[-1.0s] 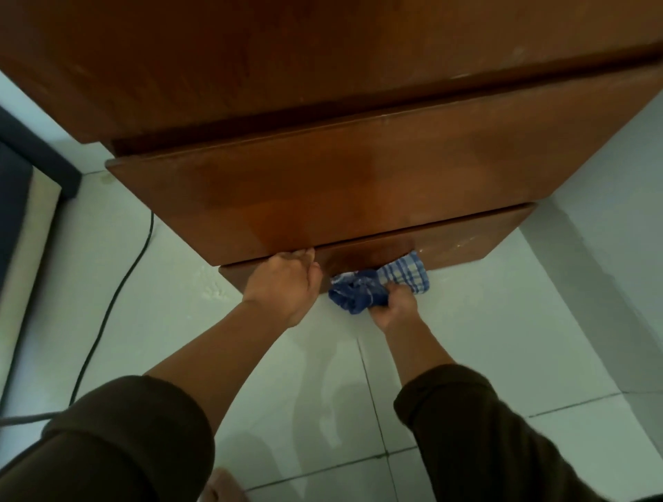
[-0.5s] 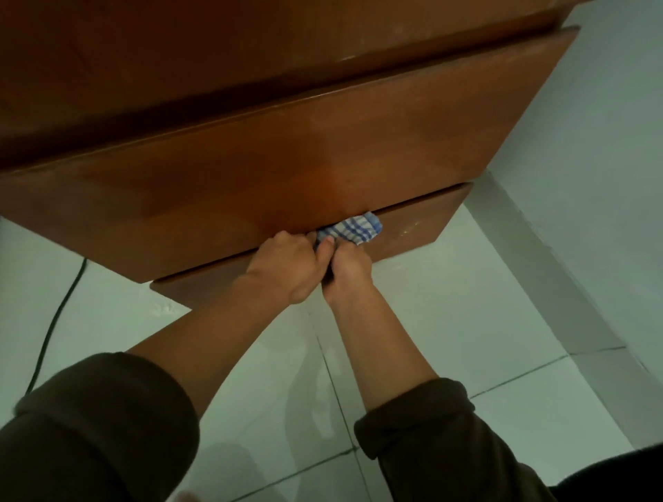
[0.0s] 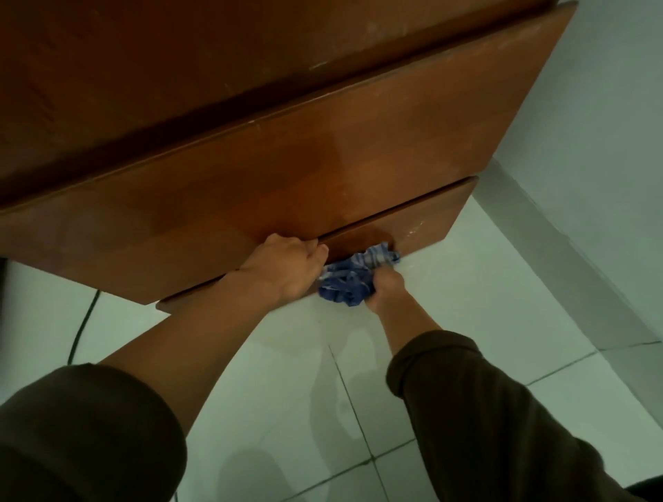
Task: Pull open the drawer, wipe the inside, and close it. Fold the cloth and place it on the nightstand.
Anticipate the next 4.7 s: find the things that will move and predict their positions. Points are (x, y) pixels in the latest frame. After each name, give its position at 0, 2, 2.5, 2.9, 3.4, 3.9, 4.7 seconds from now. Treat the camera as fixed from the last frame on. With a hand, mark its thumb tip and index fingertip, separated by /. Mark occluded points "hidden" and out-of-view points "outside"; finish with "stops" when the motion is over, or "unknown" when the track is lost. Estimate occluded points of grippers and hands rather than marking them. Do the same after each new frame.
blue and white plaid cloth: (355, 275) (411, 256) (439, 280) (370, 286) (110, 139) hidden hidden
left hand: (314, 251)/(322, 245) (391, 217)/(386, 206) (427, 275)/(429, 285) (379, 244)/(413, 273) unknown
right hand: (375, 269)/(370, 265) (425, 239)/(427, 241) (453, 272)/(458, 249) (399, 331)/(365, 286) unknown

